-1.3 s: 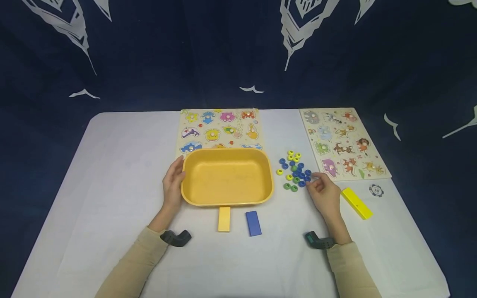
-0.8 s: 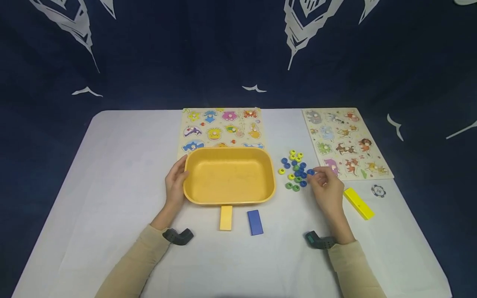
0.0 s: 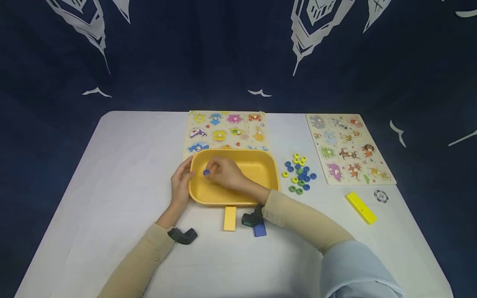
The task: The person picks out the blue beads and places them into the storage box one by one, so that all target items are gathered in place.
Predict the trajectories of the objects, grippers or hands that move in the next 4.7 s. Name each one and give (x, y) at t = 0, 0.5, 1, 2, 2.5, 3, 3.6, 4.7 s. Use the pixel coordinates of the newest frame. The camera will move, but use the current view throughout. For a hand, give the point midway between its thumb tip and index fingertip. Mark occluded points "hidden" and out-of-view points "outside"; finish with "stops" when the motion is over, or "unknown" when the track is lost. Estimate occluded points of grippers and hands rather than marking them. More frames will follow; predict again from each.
blue bead: (306, 187) (306, 187) (306, 187) (308, 186) (301, 173) (231, 160) (211, 176) (206, 177)
right hand: (212, 173) (207, 178) (251, 164) (313, 186) (305, 174) (236, 161) (215, 177) (283, 164)

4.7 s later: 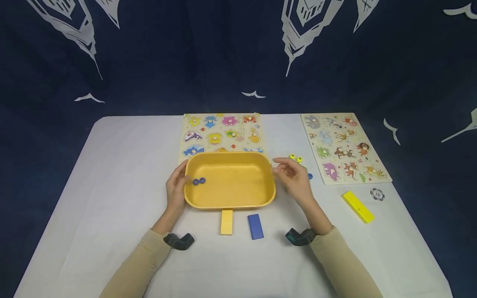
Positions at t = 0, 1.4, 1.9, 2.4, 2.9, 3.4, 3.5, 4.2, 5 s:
blue bead: (310, 176) (307, 170) (240, 163) (211, 176) (207, 179) stops
blue bead: (303, 179) (303, 179) (303, 179) (303, 179) (303, 179) (303, 179) (303, 179) (303, 179) (299, 167)
right hand: (278, 165) (311, 169) (246, 164) (216, 178) (215, 179) (257, 170) (273, 169) (315, 174) (303, 168)

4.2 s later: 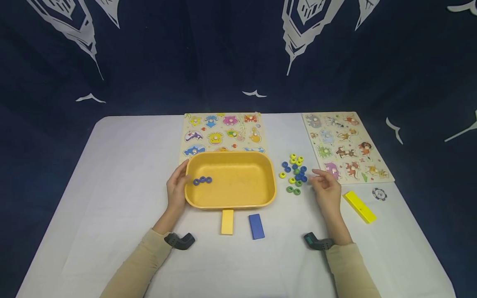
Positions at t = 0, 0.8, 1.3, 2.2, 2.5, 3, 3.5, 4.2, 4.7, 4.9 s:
blue bead: (304, 179) (300, 167) (229, 165) (212, 181) stops
blue bead: (298, 177) (298, 177) (298, 177) (298, 177) (298, 177) (298, 177) (298, 177) (275, 159) (225, 171) (221, 176)
right hand: (317, 174) (304, 167) (235, 166) (225, 174) (259, 169) (311, 171) (304, 177) (280, 161) (230, 172) (226, 177)

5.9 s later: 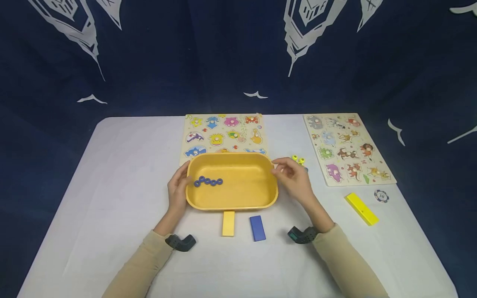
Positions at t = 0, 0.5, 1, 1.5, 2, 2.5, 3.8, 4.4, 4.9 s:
blue bead: (303, 175) (303, 175) (303, 174) (300, 166) (249, 163) (227, 177) (225, 182) stops
blue bead: (306, 170) (306, 170) (306, 170) (306, 170) (306, 170) (306, 170) (306, 170) (305, 170) (265, 157)
right hand: (277, 167) (315, 170) (309, 175) (304, 167) (254, 165) (232, 178) (314, 164) (311, 169) (272, 159)

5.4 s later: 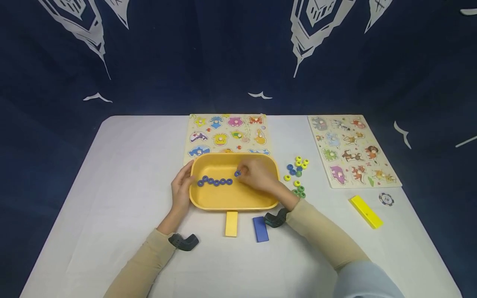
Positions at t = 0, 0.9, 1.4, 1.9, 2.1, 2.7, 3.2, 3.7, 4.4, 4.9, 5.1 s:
blue bead: (299, 169) (299, 169) (299, 169) (300, 168) (300, 169) (287, 163) (243, 173) (234, 179) stops
right hand: (243, 175) (284, 160) (311, 164) (306, 168) (305, 169) (291, 164) (248, 174) (240, 179) (298, 161) (296, 170) (295, 171)

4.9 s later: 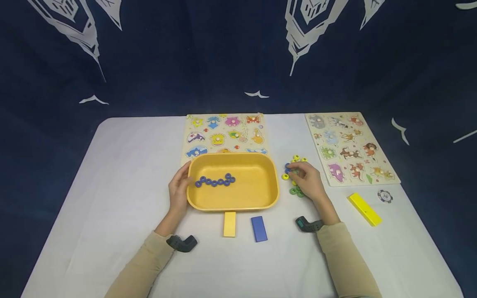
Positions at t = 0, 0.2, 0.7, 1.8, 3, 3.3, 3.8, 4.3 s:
blue bead: (288, 171) (288, 171) (288, 161) (234, 174) stops
blue bead: (287, 166) (287, 166) (287, 166) (287, 166) (287, 166) (288, 164) (289, 160) (266, 160)
right hand: (293, 169) (292, 170) (292, 161) (239, 175) (296, 160) (291, 164) (294, 160) (270, 161)

